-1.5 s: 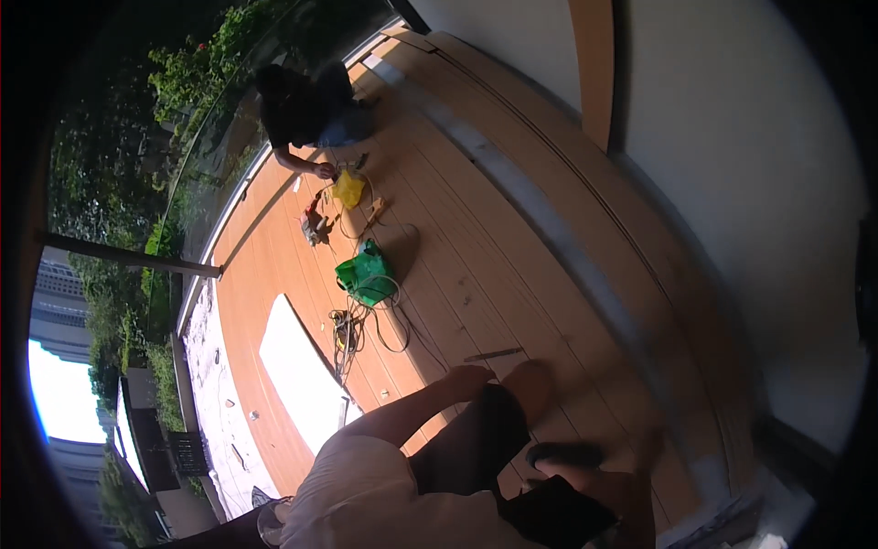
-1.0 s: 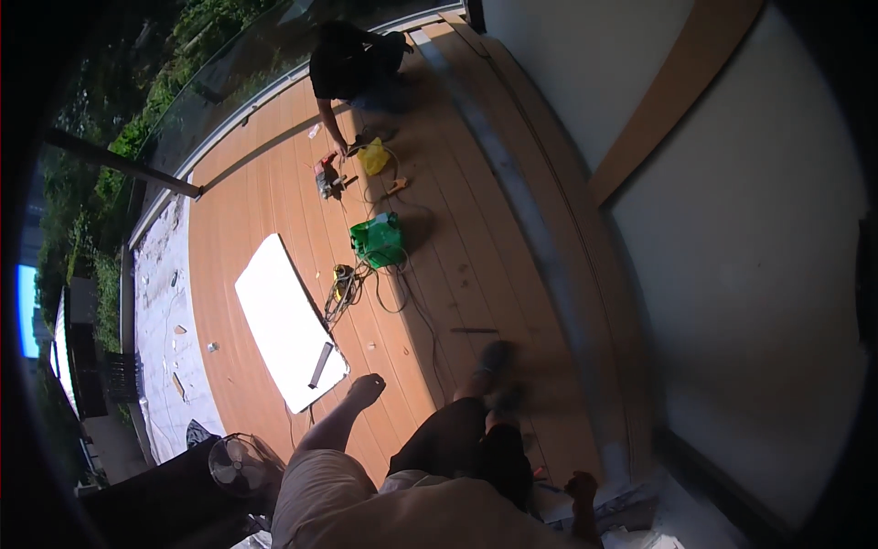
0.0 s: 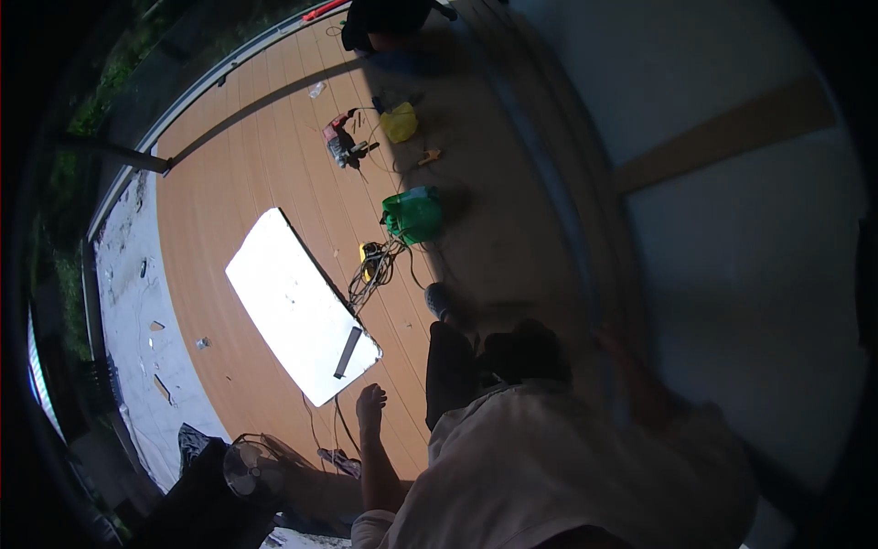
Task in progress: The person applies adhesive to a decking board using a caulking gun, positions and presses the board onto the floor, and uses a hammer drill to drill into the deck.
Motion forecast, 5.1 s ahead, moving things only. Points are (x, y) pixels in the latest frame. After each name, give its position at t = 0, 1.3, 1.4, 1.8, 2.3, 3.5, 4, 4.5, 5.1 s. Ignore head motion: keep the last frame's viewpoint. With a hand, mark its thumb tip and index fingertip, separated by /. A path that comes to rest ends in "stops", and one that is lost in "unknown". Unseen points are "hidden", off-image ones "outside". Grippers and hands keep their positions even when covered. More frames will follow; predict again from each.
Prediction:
red corded hammer drill: (339, 144) (339, 144) (339, 144) (330, 140) (332, 133) (515, 189) (553, 326) (605, 251) (605, 219)
air hose with orange blow gun: (406, 174) (406, 174) (406, 174) (400, 164) (371, 209) hidden hidden hidden hidden
left hand: (376, 386)/(379, 384) (312, 170)/(313, 173) (316, 162)/(315, 164) (339, 141)/(337, 152) (339, 141)/(321, 144) (485, 154)/(502, 143) (490, 115)/(489, 114) (563, 156)/(557, 156) (602, 213)/(596, 217)
right hand: (592, 328)/(592, 326) (464, 155)/(462, 160) (446, 166)/(444, 172) (421, 147)/(427, 142) (388, 189)/(398, 182) (497, 204)/(498, 202) (525, 330)/(530, 341) (588, 242)/(586, 265) (590, 217)/(597, 233)

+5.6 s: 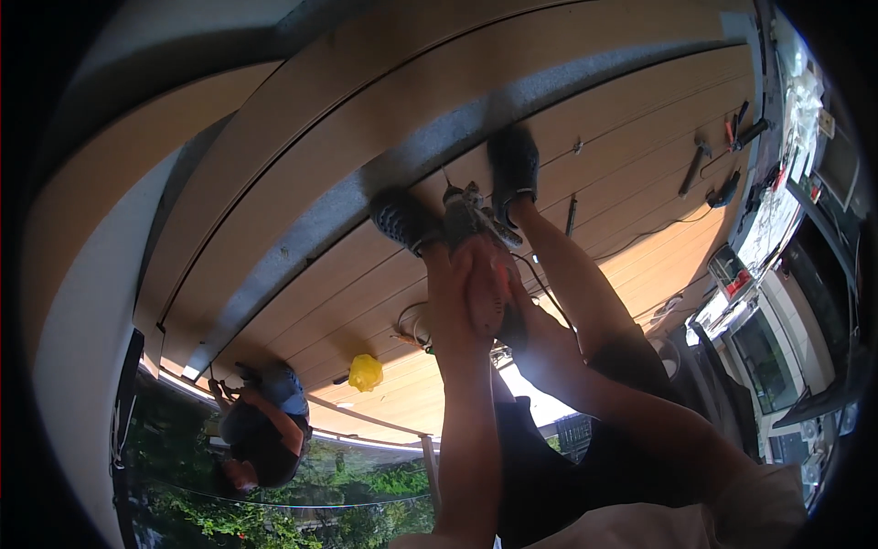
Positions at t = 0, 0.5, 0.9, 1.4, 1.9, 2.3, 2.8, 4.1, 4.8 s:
left hand: (468, 253)/(459, 238) (448, 240)/(442, 233) (434, 248)/(430, 237) (417, 248)/(418, 237) (429, 239)/(435, 230) (442, 231)/(460, 222) (450, 233)/(473, 224) (437, 227)/(461, 223) (441, 228)/(468, 224)
right hand: (512, 336)/(518, 272) (512, 316)/(517, 262) (513, 314)/(515, 260) (516, 318)/(515, 258) (508, 315)/(516, 262) (502, 311)/(514, 259) (505, 310)/(518, 254) (497, 310)/(517, 259) (507, 313)/(530, 259)

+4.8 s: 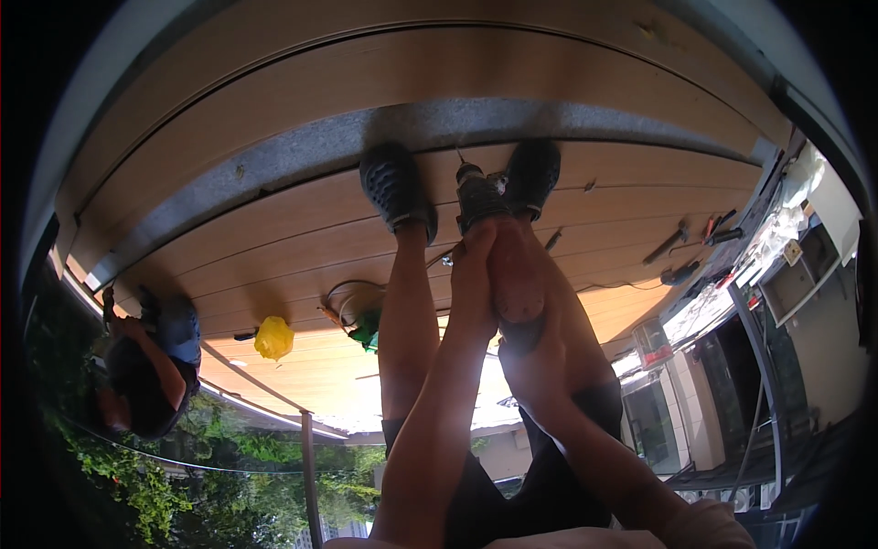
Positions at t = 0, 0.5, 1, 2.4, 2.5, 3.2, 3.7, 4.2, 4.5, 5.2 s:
red corded hammer drill: (510, 261) (510, 256) (512, 253) (521, 232) (522, 229) (532, 237) (528, 237) (531, 228) (538, 207) (543, 233)
left hand: (491, 217)/(509, 223) (490, 215)/(510, 222) (490, 211)/(512, 218) (490, 194)/(520, 202) (490, 189)/(520, 197) (499, 198)/(517, 200) (497, 199)/(512, 199) (496, 193)/(517, 194) (497, 178)/(520, 177) (508, 205)/(526, 206)
right hand: (504, 330)/(548, 282) (504, 333)/(538, 281) (508, 326)/(544, 274) (523, 300)/(562, 238) (525, 297)/(563, 232) (538, 309)/(571, 247) (533, 312)/(568, 249) (539, 297)/(568, 233) (554, 279)/(573, 207) (554, 315)/(579, 248)

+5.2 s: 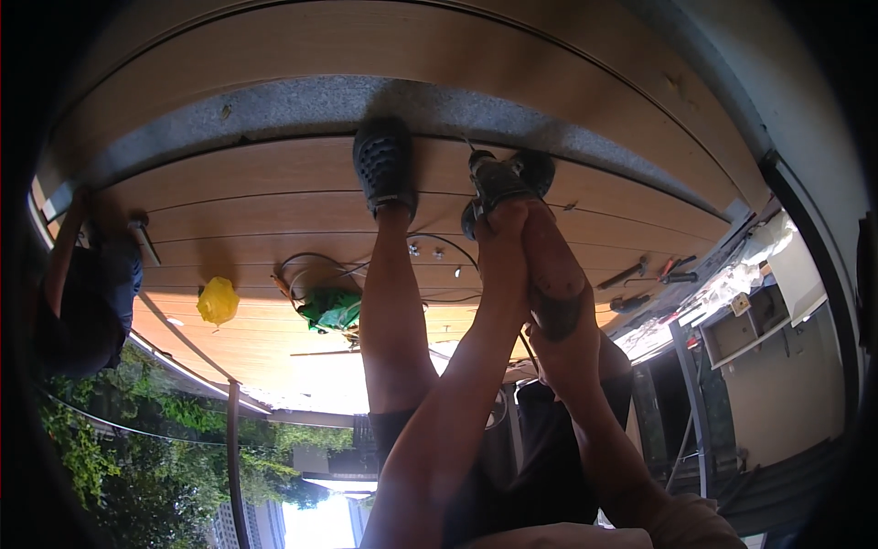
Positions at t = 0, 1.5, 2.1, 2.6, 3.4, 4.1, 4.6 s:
red corded hammer drill: (538, 244) (547, 232) (549, 217) (551, 213) (526, 225) (515, 228) (514, 229)
left hand: (509, 209)/(523, 214) (518, 189)/(521, 195) (511, 179)/(531, 188) (510, 177)/(529, 185) (491, 188)/(513, 191) (485, 191)/(504, 195) (485, 191)/(503, 194)
right hand: (534, 324)/(570, 266) (530, 299)/(571, 243) (541, 284)/(581, 226) (540, 279)/(578, 225) (518, 300)/(560, 240) (515, 304)/(549, 241) (512, 304)/(547, 243)

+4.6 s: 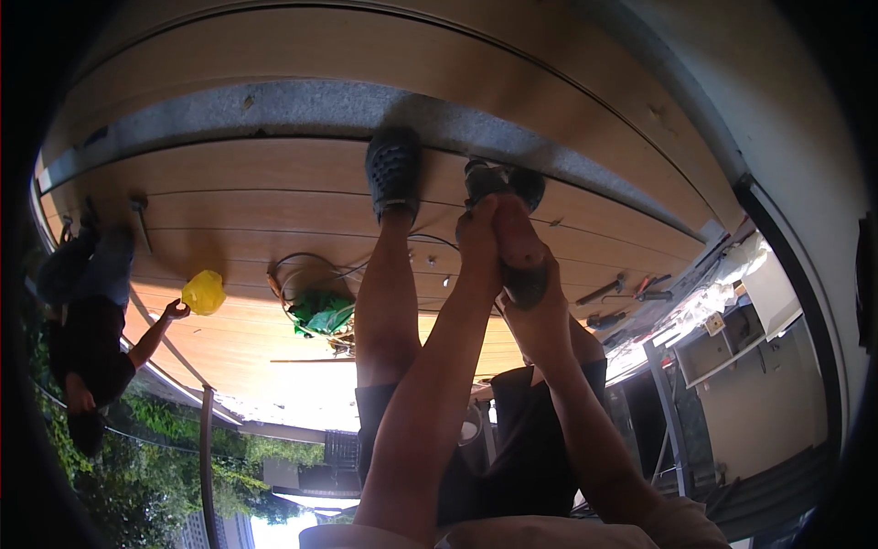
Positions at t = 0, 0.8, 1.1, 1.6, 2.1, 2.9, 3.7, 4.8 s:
red corded hammer drill: (514, 232) (507, 233) (512, 233) (513, 229) (511, 224) (504, 216) (514, 257) (617, 372)
left hand: (490, 198)/(503, 203) (481, 202)/(503, 210) (486, 199)/(506, 210) (490, 198)/(500, 204) (482, 195)/(502, 201) (484, 187)/(501, 194) (498, 229)/(515, 235) (430, 380)/(433, 373)
right hand: (512, 296)/(543, 243) (499, 294)/(536, 250) (499, 289)/(540, 248) (500, 284)/(536, 245) (497, 278)/(535, 238) (492, 268)/(528, 232) (500, 324)/(543, 284) (606, 406)/(601, 398)

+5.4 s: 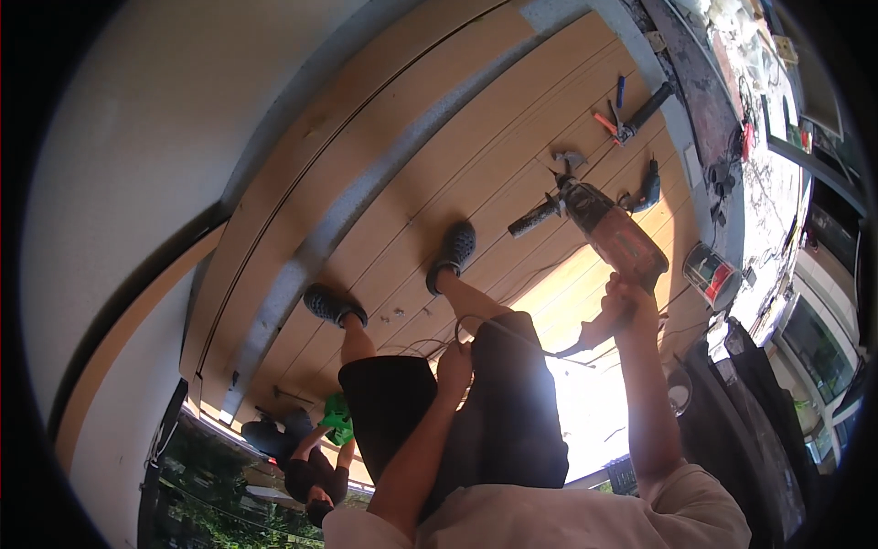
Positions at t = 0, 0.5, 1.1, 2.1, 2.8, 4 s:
red corded hammer drill: (617, 239) (683, 226) (733, 131) (649, 20) (640, 34) (631, 21)
left hand: (479, 346)/(471, 353) (619, 302)/(609, 307) (657, 191)/(647, 194) (649, 79)/(640, 79) (636, 38)/(638, 50) (614, 13)/(616, 27)
right hand: (630, 290)/(625, 271) (706, 278)/(698, 263) (765, 178)/(756, 168) (680, 46)/(671, 33) (675, 63)/(667, 36) (666, 45)/(651, 20)

